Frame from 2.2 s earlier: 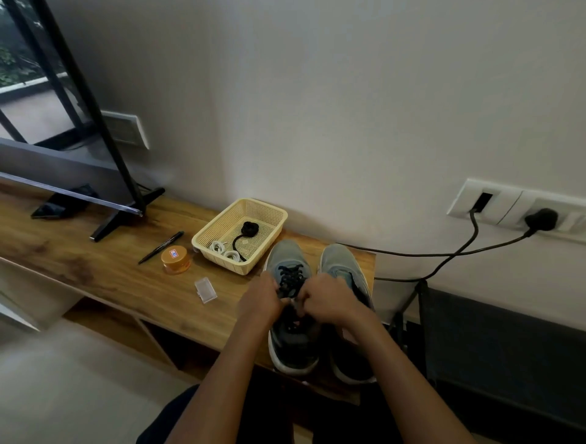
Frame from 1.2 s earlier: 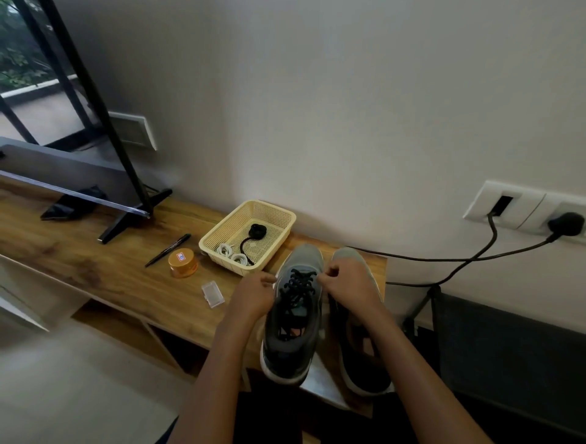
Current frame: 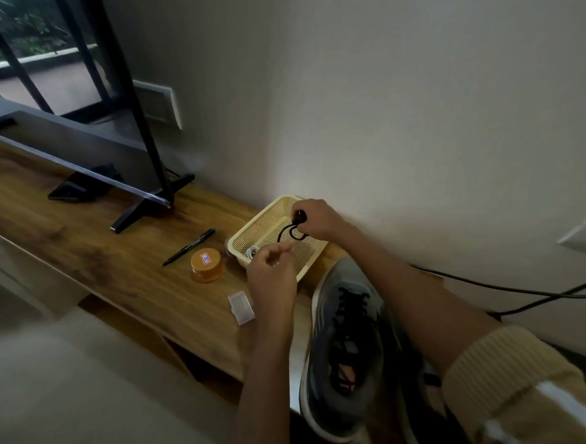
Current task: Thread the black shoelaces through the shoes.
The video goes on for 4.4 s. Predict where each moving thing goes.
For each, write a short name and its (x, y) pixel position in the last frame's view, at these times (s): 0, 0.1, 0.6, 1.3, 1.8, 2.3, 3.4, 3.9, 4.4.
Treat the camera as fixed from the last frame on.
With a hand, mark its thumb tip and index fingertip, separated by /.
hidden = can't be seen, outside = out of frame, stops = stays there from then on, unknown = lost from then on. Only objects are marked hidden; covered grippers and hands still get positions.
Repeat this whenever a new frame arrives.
black shoelace: (298, 221) (317, 219) (456, 289) (458, 283) (468, 261) (450, 269) (438, 287) (454, 286) (482, 270)
left hand: (285, 250)/(292, 241) (290, 244)/(285, 228) (436, 279)/(433, 282) (286, 267)/(298, 251) (427, 260)/(450, 261) (436, 267)/(429, 258) (307, 256)/(304, 236) (413, 274)/(406, 270) (460, 274)/(464, 289)
right hand: (303, 225)/(294, 222) (319, 225)/(311, 220) (434, 282)/(448, 287) (506, 281)/(510, 284) (467, 272)/(473, 251) (453, 270)/(450, 257) (554, 280)/(548, 281) (500, 254)/(492, 258) (535, 262)/(529, 264)

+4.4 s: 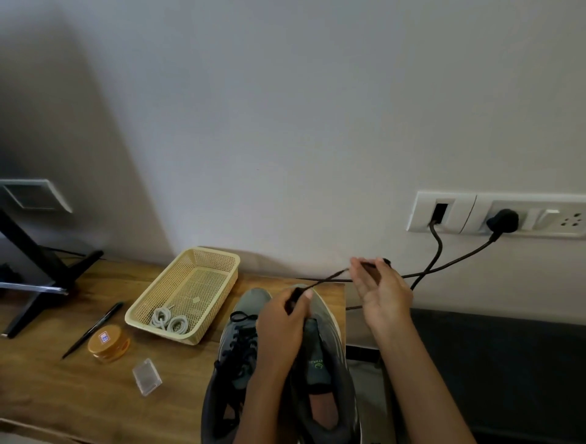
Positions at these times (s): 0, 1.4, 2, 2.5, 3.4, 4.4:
black shoelace: (322, 280) (320, 291) (345, 266) (357, 245) (339, 274) (332, 278)
left hand: (310, 288)/(314, 300) (281, 284)/(288, 275) (290, 285)/(293, 286) (278, 291)/(280, 296) (294, 299)/(297, 295) (292, 289)/(305, 296)
right hand: (371, 258)/(367, 261) (342, 266)/(336, 253) (399, 246)/(394, 242) (395, 246)/(391, 233) (359, 262)/(357, 263) (337, 262)/(333, 273)

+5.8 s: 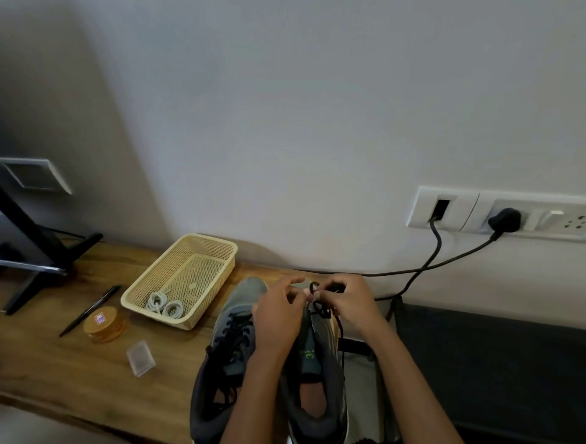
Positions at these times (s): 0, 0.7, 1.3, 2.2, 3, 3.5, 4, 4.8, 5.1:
black shoelace: (322, 302) (322, 313) (319, 312) (318, 316) (328, 316) (319, 321) (293, 307) (306, 314) (308, 315)
left hand: (305, 287)/(307, 274) (309, 317)/(312, 310) (311, 316)/(310, 306) (306, 313)/(310, 311) (308, 308)/(307, 310) (305, 308)/(309, 306) (263, 291)/(273, 294) (275, 294)/(291, 300) (296, 317)/(299, 318)
right hand: (314, 291)/(315, 293) (330, 303)/(323, 307) (328, 302)/(318, 304) (315, 313)/(313, 313) (324, 304)/(326, 302) (305, 313)/(327, 321) (312, 308)/(323, 307) (323, 314)/(317, 314) (319, 307)/(318, 310)

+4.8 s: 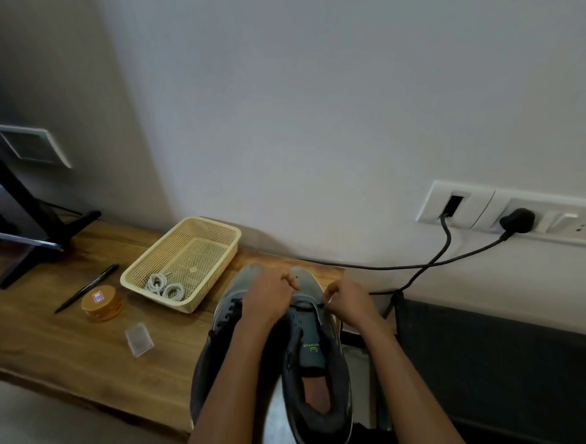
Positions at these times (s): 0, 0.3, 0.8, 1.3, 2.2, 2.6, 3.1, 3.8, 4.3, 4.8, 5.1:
black shoelace: (309, 304) (312, 304) (292, 290) (278, 291) (334, 310) (329, 290) (301, 305) (293, 308) (291, 308) (304, 303) (274, 298)
left hand: (279, 282)/(296, 288) (300, 306)/(302, 307) (261, 264)/(261, 274) (228, 229)/(235, 224) (271, 270)/(274, 265) (283, 301)/(284, 302) (294, 300)/(280, 301) (276, 301)/(283, 305) (274, 297)/(280, 307) (271, 290)/(274, 294) (233, 271)/(221, 271)
right hand: (326, 304)/(320, 304) (323, 297)/(322, 301) (310, 304)/(326, 301) (319, 289)/(334, 295) (444, 210)/(439, 207) (353, 228)/(349, 230) (304, 300)/(300, 302) (298, 298)/(295, 291) (294, 303)/(295, 303) (305, 311)/(321, 308) (307, 310)/(321, 306)

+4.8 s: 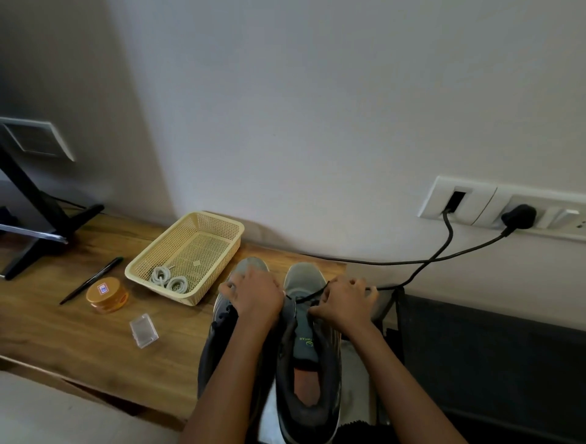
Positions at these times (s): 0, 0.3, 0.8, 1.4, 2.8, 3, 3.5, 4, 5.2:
black shoelace: (307, 297) (277, 291) (298, 301) (273, 281) (271, 281) (269, 281) (275, 285) (317, 298) (522, 213)
left hand: (274, 284)/(278, 288) (238, 264)/(225, 264) (283, 271)/(282, 274) (241, 252)/(246, 252) (228, 257)/(228, 256) (217, 260)/(219, 259) (226, 256)/(225, 249) (266, 279)/(273, 279) unknown
right hand: (308, 305)/(324, 301) (310, 303)/(324, 300) (309, 306)/(320, 294) (310, 306)/(320, 297) (306, 306)/(320, 301) (306, 307)/(321, 305) (327, 286)/(333, 296) (330, 292)/(333, 293) unknown

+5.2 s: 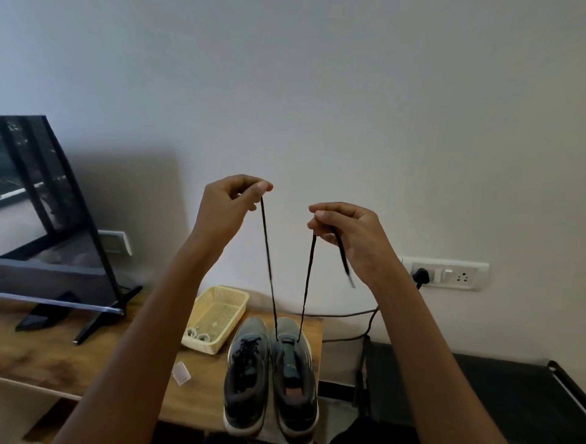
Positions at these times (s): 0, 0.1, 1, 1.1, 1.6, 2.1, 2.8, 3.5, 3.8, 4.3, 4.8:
black shoelace: (309, 273) (310, 263) (315, 351) (316, 352) (320, 330) (312, 256) (316, 304) (283, 338) (283, 339) (273, 339) (319, 296)
gray sneaker with green tongue logo: (293, 377) (293, 377) (293, 377) (293, 377) (293, 377) (293, 377) (293, 377) (290, 370) (290, 371) (291, 372) (290, 362)
left hand: (263, 181)/(272, 185) (261, 167)/(272, 172) (295, 380)/(298, 373) (297, 377)/(297, 376) (278, 269)/(279, 266) (269, 181)/(270, 179) (260, 252)/(255, 247) (273, 331)/(275, 330) (270, 330)/(271, 328) (255, 326)/(253, 320) (262, 236)/(265, 228)
right hand: (317, 214)/(309, 209) (326, 207)/(311, 201) (324, 318)/(315, 308) (321, 326)/(316, 325) (316, 271)/(302, 262) (327, 145)/(332, 142) (310, 244)/(311, 241) (293, 338)/(296, 341) (294, 342)/(298, 344) (297, 337)/(298, 342) (314, 244)/(315, 234)

